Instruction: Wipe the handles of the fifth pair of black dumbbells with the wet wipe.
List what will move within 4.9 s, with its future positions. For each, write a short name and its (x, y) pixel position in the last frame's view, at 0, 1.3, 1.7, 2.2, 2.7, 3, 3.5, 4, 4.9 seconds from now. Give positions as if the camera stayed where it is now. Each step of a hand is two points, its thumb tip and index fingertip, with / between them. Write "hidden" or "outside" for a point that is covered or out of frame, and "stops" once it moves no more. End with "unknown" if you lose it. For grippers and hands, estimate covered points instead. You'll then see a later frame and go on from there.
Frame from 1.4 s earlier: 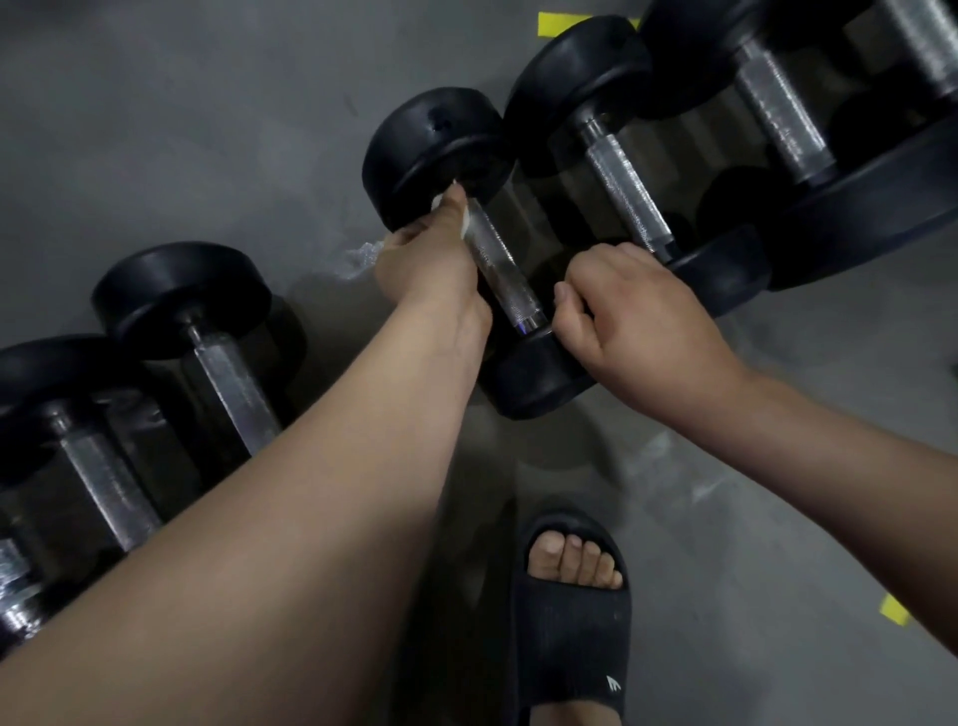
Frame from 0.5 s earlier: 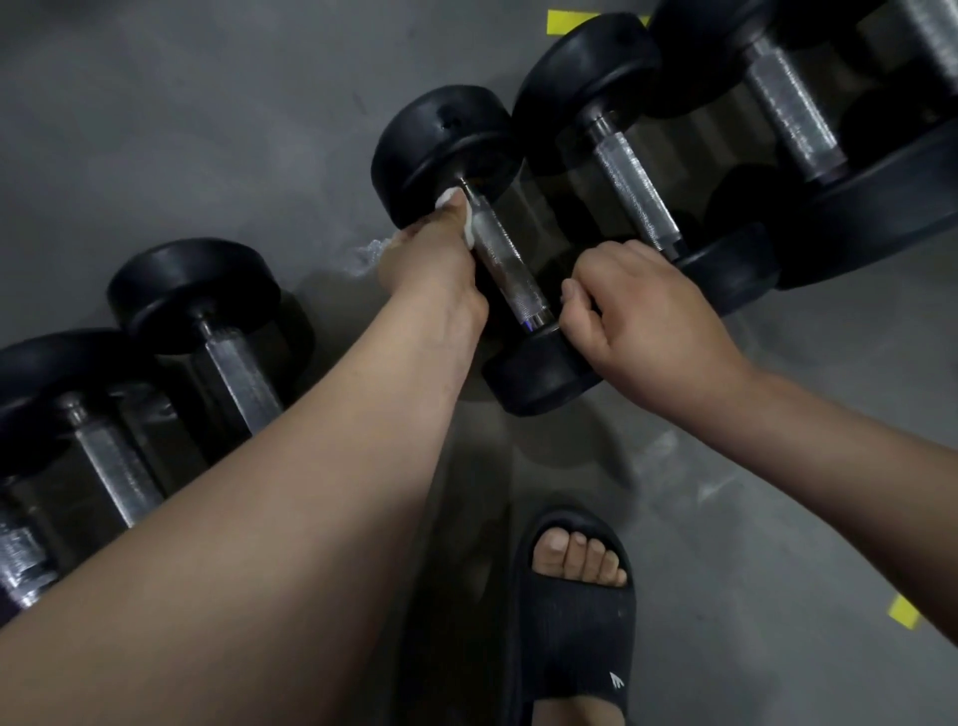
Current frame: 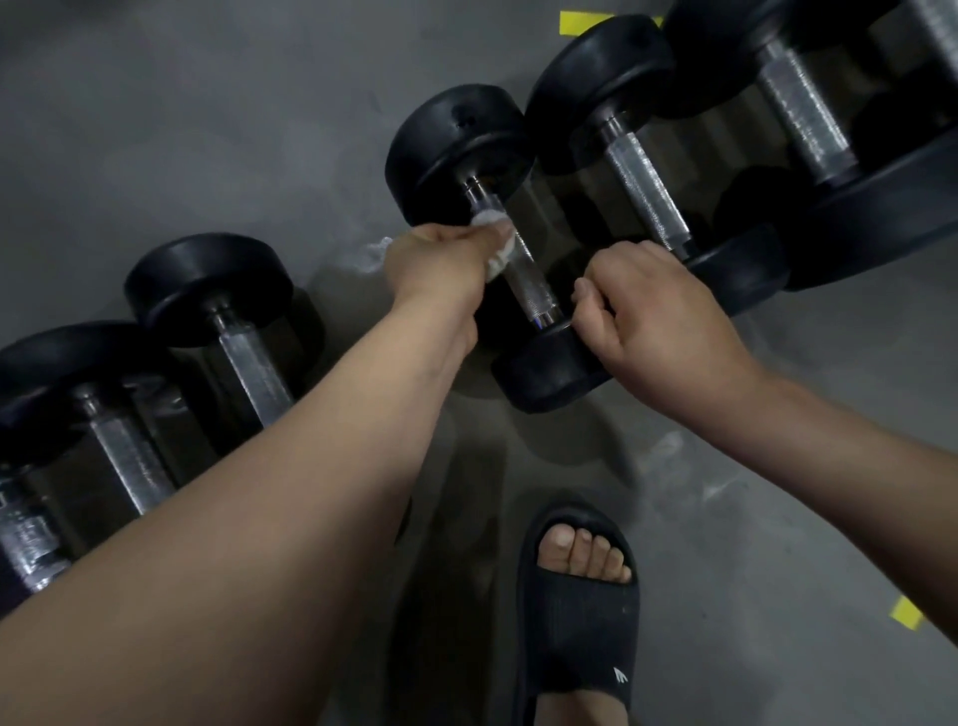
white wet wipe: (495, 240) (530, 296) (528, 295) (534, 277) (482, 215) (478, 240) (476, 244) (477, 205) (515, 269)
left hand: (513, 226)/(493, 240) (548, 296)/(521, 308) (545, 295)/(515, 315) (556, 269)/(521, 294) (491, 208)/(483, 222) (480, 249)/(483, 235) (487, 256)/(487, 235) (490, 195)/(478, 201) (520, 277)/(511, 281)
right hand: (581, 281)/(606, 306) (543, 350)/(613, 307) (538, 362)/(619, 320) stops

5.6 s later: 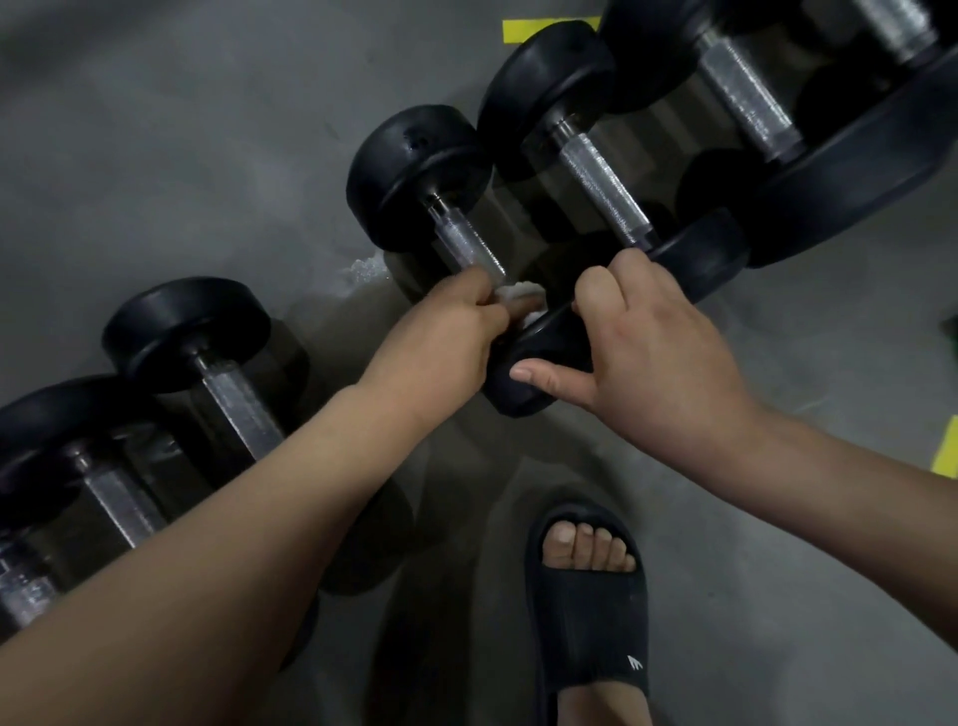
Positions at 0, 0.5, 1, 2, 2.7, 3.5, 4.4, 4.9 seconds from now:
white wet wipe: (521, 298) (501, 262) (493, 253) hidden (495, 247) (465, 260) (469, 247) (456, 236)
left hand: (504, 323)/(519, 308) (469, 291)/(496, 252) (477, 316)/(512, 270) (464, 271)/(477, 199) (449, 318)/(507, 249) (382, 238)/(387, 205) (386, 216)/(354, 153) (384, 219)/(352, 151)
right hand: (522, 370)/(594, 320) (518, 368)/(592, 316) (517, 371)/(590, 318) (519, 373)/(594, 321) (518, 370)/(590, 319) (447, 262)/(507, 277) (468, 236)/(489, 260) (462, 234)/(454, 243)

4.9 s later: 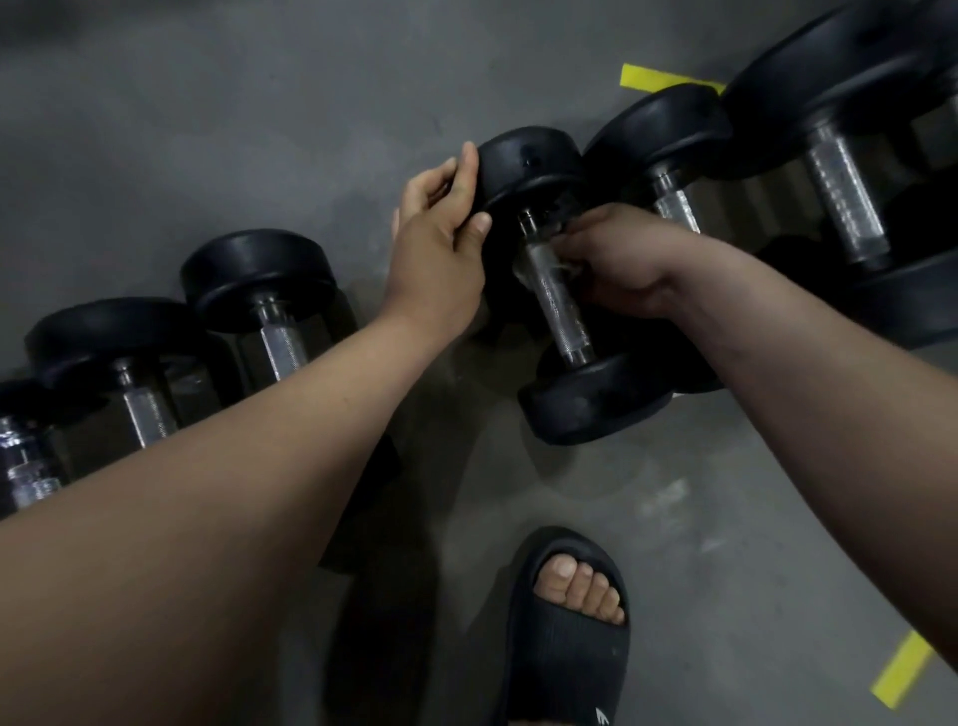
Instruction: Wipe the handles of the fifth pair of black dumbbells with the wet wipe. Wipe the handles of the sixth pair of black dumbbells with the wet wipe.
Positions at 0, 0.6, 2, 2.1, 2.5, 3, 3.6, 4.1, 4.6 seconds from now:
white wet wipe: (539, 257) (580, 325) (560, 344) (540, 338) (341, 429) (326, 368) (279, 333) (291, 339) (277, 331)
black dumbbell with chrome handle: (287, 356) (287, 356) (287, 356) (287, 356) (287, 356) (287, 356) (304, 369) stops
left hand: (477, 224)/(464, 153) (474, 222)/(465, 152) (500, 427)/(519, 405) (445, 429)/(469, 419) (148, 496)/(189, 480) (221, 444)/(239, 437) (262, 442)/(264, 463) (257, 449)/(256, 474) (256, 447)/(253, 477)
right hand: (545, 258)/(535, 264) (596, 326)/(594, 331) (573, 339)/(558, 341) (555, 323)/(538, 328) (354, 419)/(340, 419) (323, 363)/(332, 350) (255, 343)/(287, 329) (285, 340)/(281, 326) (279, 335)/(269, 326)

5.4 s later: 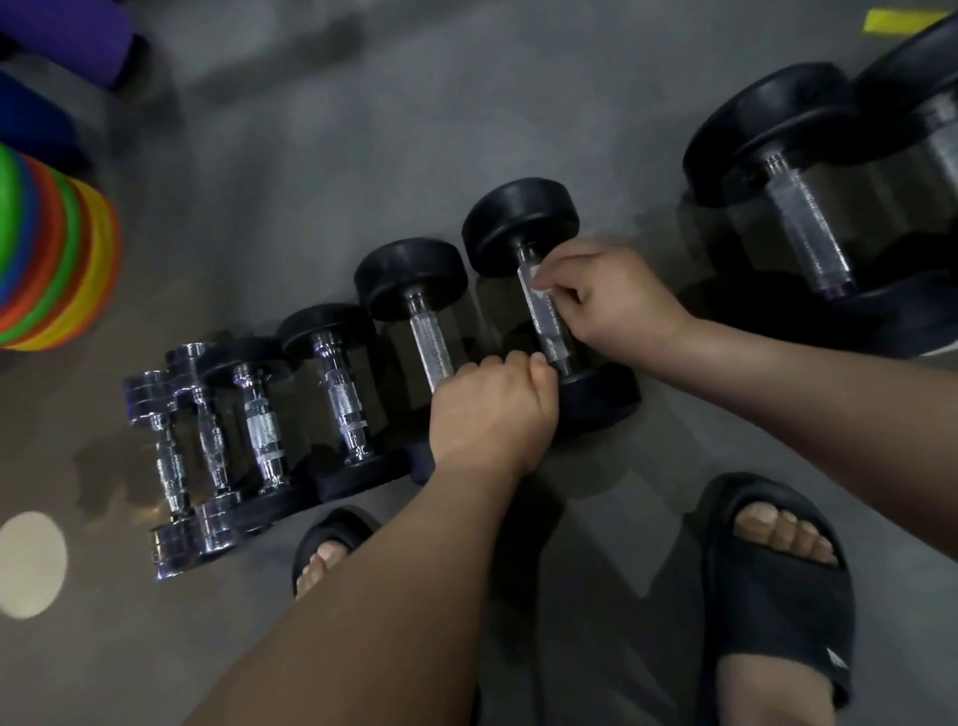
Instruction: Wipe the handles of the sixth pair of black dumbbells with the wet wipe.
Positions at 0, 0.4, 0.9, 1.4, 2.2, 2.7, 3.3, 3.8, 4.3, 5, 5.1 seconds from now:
white wet wipe: (539, 278) (543, 289) (544, 308) (551, 313) (558, 335) (556, 313) (539, 265) (561, 316) (591, 336) (598, 338) (597, 322)
black dumbbell with chrome handle: (545, 310) (544, 308) (542, 309) (542, 309) (542, 306) (545, 307) (543, 308) (544, 309) (566, 299) (573, 297) (576, 296)
left hand: (537, 357)/(522, 385) (535, 356)/(520, 382) (533, 353)/(517, 386) (529, 355)/(511, 393) (534, 354)/(517, 391) (536, 354)/(518, 386) (536, 355)/(518, 385) (536, 355)/(510, 396) (568, 352)/(558, 380) (553, 356)/(566, 378) (554, 353)/(571, 373)
right hand: (554, 289)/(537, 284) (556, 293)/(537, 291) (562, 301)/(541, 303) (564, 312)/(545, 309) (569, 341)/(555, 340) (560, 320)/(560, 318) (543, 264)/(533, 260) (564, 316)/(556, 310) (601, 335)/(587, 328) (611, 335)/(596, 332) (606, 324)/(594, 320)

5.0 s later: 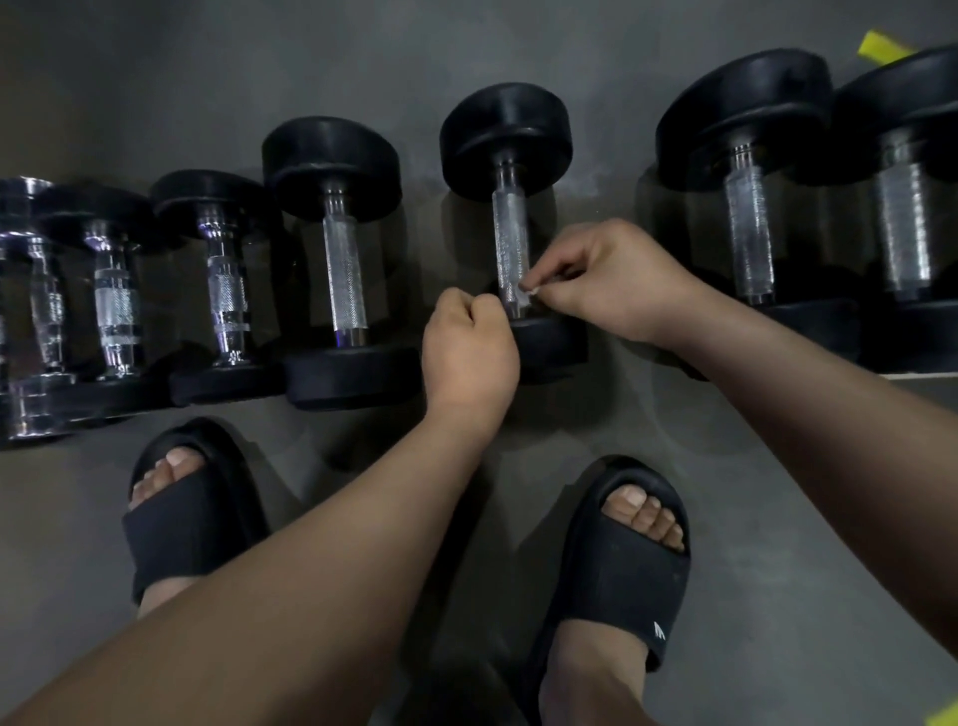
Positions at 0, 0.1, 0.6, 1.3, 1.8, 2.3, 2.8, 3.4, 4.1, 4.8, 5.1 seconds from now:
white wet wipe: (525, 290) (528, 274) (543, 285) (538, 279) (541, 264) (539, 205) (533, 186) (536, 201) (545, 237) (557, 217) (555, 203)
black dumbbell with chrome handle: (512, 241) (515, 241) (526, 241) (528, 242) (532, 242) (534, 243) (534, 242) (536, 242) (540, 246) (557, 240) (558, 241)
left hand: (475, 298)/(481, 324) (476, 295)/(488, 320) (576, 331)/(501, 313) (568, 345)/(505, 321) (576, 348)/(510, 325) (585, 351)/(514, 328) (588, 351)/(513, 325) (591, 352)/(518, 326) (573, 323)/(528, 327) (591, 337)/(544, 322) (595, 337)/(547, 319)
right hand: (539, 292)/(525, 283) (538, 279)/(527, 271) (541, 293)/(538, 281) (534, 272)/(529, 264) (531, 252)/(526, 244) (547, 197)/(534, 193) (543, 188)/(528, 184) (548, 198)/(531, 192) (550, 233)/(538, 222) (573, 216)/(551, 207) (572, 200)/(551, 190)

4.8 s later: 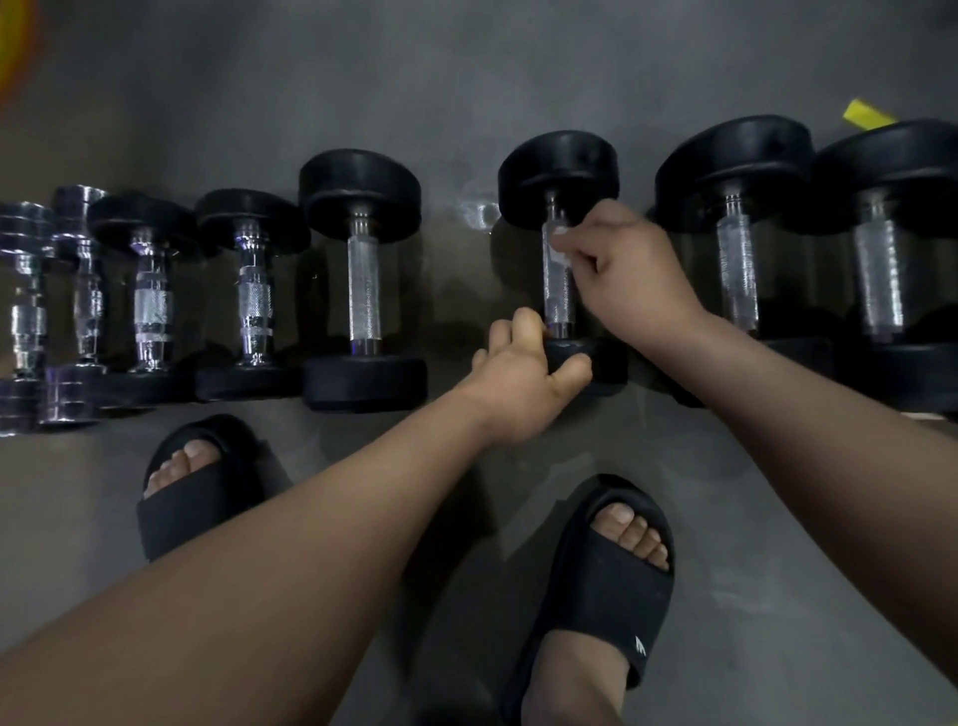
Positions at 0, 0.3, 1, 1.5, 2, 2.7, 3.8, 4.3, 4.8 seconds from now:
white wet wipe: (560, 250) (559, 237) (578, 265) (572, 322) (581, 284) (583, 246) (598, 222) (581, 244) (583, 245)
black dumbbell with chrome handle: (558, 271) (560, 272) (572, 272) (575, 269) (581, 271) stops
left hand: (585, 360)/(543, 344) (590, 361)/(547, 342) (605, 365)/(539, 337) (603, 371)/(545, 340) (622, 373)/(556, 343) (629, 374)/(556, 335) (633, 375)/(558, 340) (631, 375)/(557, 339) (642, 373)/(563, 335)
right hand: (574, 250)/(555, 241) (574, 236)/(556, 226) (588, 267)/(572, 260) (580, 318)/(563, 315) (584, 278)/(567, 272) (591, 234)/(574, 227) (606, 214)/(604, 234) (593, 244)/(576, 241) (599, 242)/(576, 240)

